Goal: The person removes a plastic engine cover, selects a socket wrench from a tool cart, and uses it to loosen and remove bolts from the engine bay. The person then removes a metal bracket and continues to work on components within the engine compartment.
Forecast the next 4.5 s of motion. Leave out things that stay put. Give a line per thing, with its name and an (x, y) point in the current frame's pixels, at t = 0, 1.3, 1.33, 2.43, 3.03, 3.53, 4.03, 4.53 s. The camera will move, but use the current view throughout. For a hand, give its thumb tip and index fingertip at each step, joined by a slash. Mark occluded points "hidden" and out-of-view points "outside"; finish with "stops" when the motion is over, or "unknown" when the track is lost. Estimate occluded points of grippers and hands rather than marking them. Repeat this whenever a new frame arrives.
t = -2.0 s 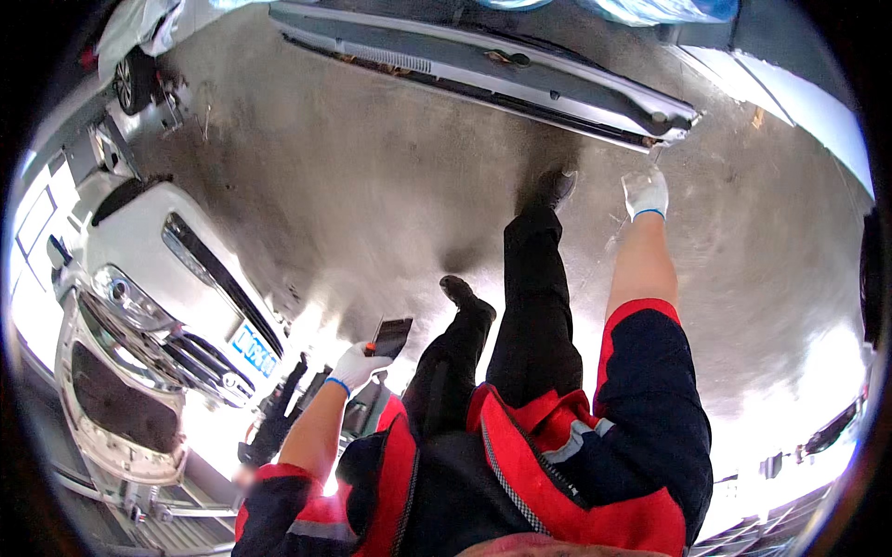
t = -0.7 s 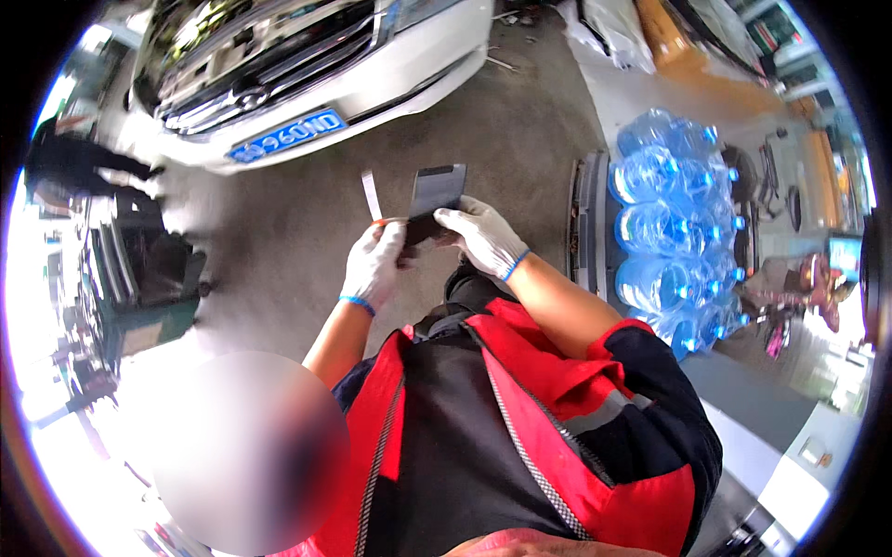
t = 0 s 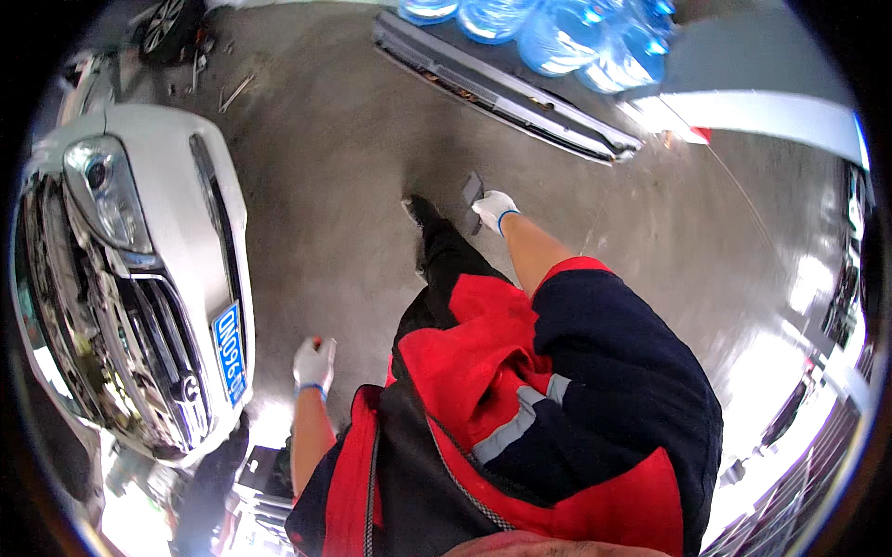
dark plastic trim piece: (472, 199) (599, 131) stops
orange-handled screwdriver: (318, 343) (524, 294) (522, 296) hidden hidden (358, 497) (306, 518) outside
left hand: (322, 345)/(317, 350) (519, 312)/(511, 325) (520, 311)/(512, 324) (433, 443)/(435, 442) (454, 446)/(462, 445) (362, 494)/(371, 491) (311, 515)/(315, 511) outside
right hand: (471, 207)/(473, 206) (594, 169)/(595, 171) (593, 174)/(595, 177) outside outside outside (249, 537)/(246, 529) (233, 476)/(229, 467)

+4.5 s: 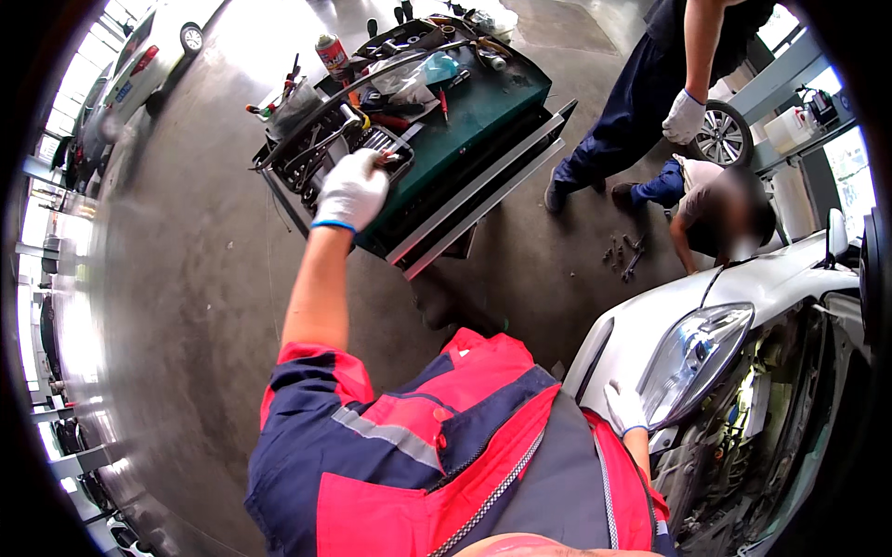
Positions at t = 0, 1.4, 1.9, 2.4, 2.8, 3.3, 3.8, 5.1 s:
dark plastic trim piece: hidden (505, 223) (541, 489) outside outside outside outside hidden
orange-handled screwdriver: (387, 159) (355, 143) hidden hidden hidden hidden hidden hidden
left hand: (376, 173)/(377, 161) (505, 218)/(521, 211) (529, 492)/(542, 491) (528, 444)/(540, 432) (531, 468)/(544, 456) outside outside (343, 529)/(338, 517)
right hand: (607, 389)/(612, 382) (573, 389)/(582, 383) (531, 495)/(541, 483) outside outside outside outside outside

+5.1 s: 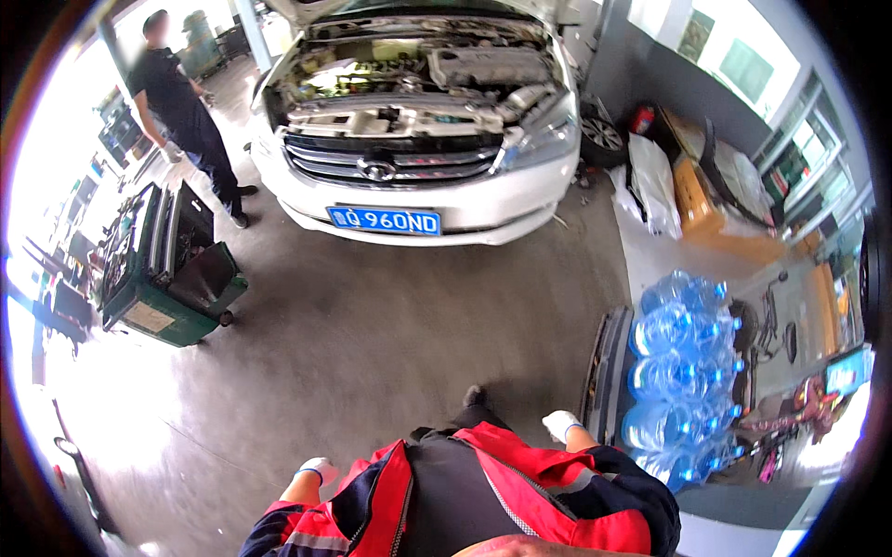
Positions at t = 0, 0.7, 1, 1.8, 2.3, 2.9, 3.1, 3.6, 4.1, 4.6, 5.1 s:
white rectangular work light: (329, 75) (329, 75) (329, 75) (329, 75) (329, 75) (347, 72) (349, 74) (326, 23) (297, 46) (278, 44) (276, 45)
left hand: (339, 469)/(332, 469) (291, 337)/(290, 342) (270, 289)/(269, 296) (273, 124)/(273, 122) (307, 87)/(309, 90) (322, 91)/(324, 94) (321, 91)/(323, 95) (321, 81)/(321, 85) (311, 63)/(315, 62) (292, 65)/(304, 60) (293, 66)/(306, 64)
right hand: (545, 421)/(548, 429) (416, 247)/(425, 251) (376, 214)/(384, 215) (332, 119)/(337, 118) (336, 93)/(347, 91) (369, 71)/(380, 78) (373, 72)/(381, 79) (348, 28)/(354, 29) (327, 51)/(337, 53) (331, 41)/(339, 35) (334, 47)/(339, 47)

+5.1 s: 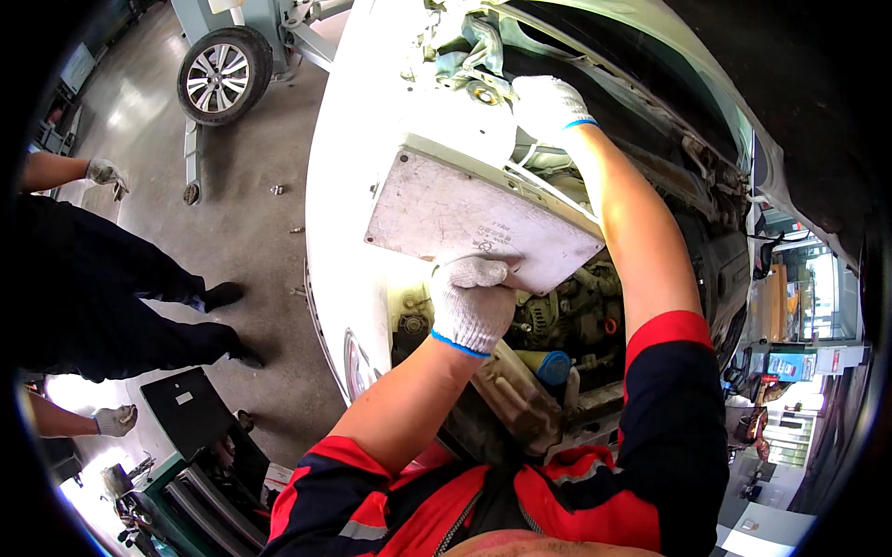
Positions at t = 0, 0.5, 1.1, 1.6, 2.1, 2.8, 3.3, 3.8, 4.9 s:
white rectangular work light: (481, 216) (510, 237) (609, 354) (623, 474) (588, 498) (587, 442) (566, 444) (574, 446) (574, 446)
left hand: (491, 273)/(502, 222) (472, 271)/(496, 207) (558, 342)/(578, 293) (583, 505)/(588, 417) (545, 512)/(545, 457) (558, 419)/(552, 410) (539, 420)/(503, 414) (461, 483)/(439, 478) outside
right hand: (514, 99)/(522, 100) (579, 232)/(583, 208) (591, 396)/(601, 379) (678, 501)/(678, 495) outside outside outside outside outside/(392, 556)

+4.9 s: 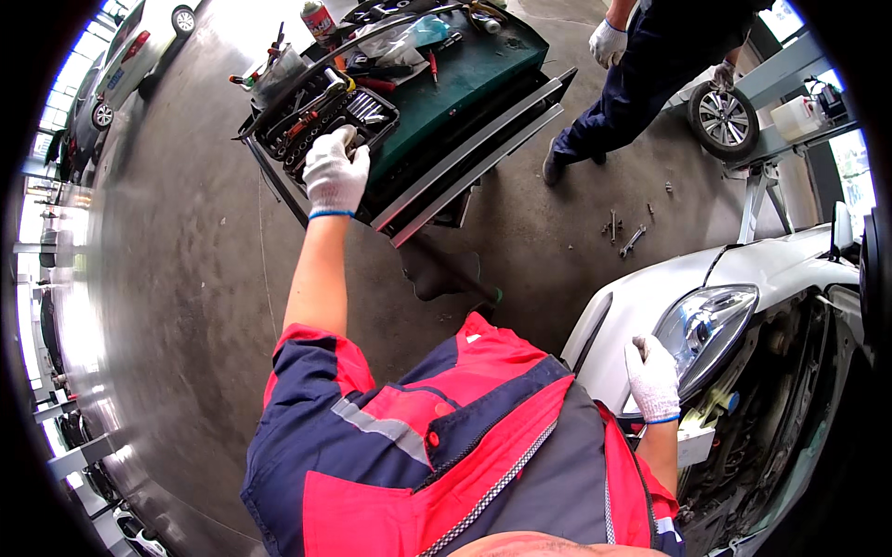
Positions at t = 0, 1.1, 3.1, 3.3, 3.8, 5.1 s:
tool cart socket drawer: (467, 153) (467, 153) (467, 153) (467, 153) (461, 152) (498, 189)
left hand: (365, 150)/(353, 138) (313, 126)/(314, 114) (349, 211)/(350, 204) (389, 311)/(383, 302) (395, 233)/(385, 221) (410, 258)/(409, 244)
right hand: (633, 346)/(638, 340) (611, 360)/(618, 350) (594, 376)/(602, 365) (562, 376)/(569, 362) (522, 361)/(535, 352) (506, 288)/(514, 299)

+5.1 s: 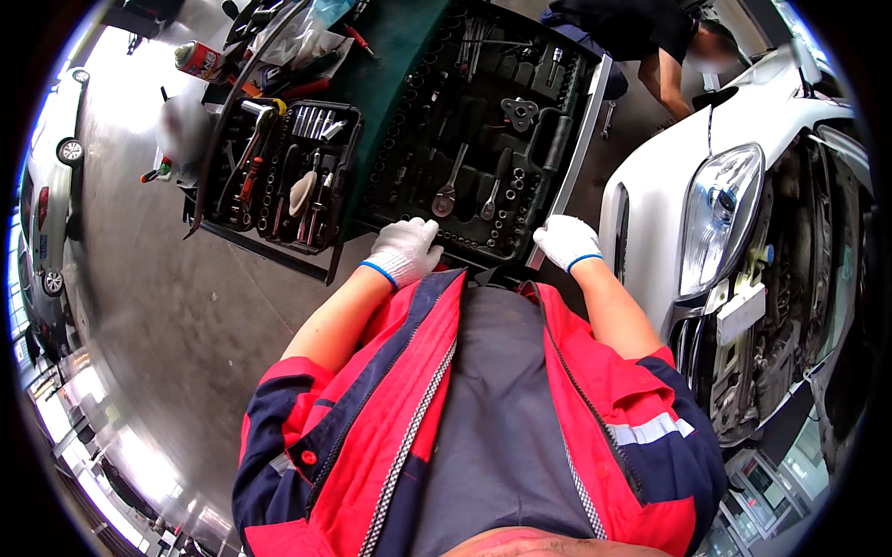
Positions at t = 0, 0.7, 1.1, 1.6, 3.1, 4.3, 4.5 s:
small ratchet wrench: (496, 185) (497, 194) (501, 199) (501, 211) (528, 215) stops
left hand: (437, 248)/(427, 234) (432, 244)/(427, 228) (421, 237)/(415, 227) (398, 255)/(396, 243) (242, 397)/(243, 437) (292, 534)/(285, 497) (283, 511)/(282, 479)
right hand: (542, 232)/(551, 237) (507, 176)/(508, 172) (517, 195)/(520, 185) (500, 208)/(514, 188) (533, 216)/(554, 212) stops

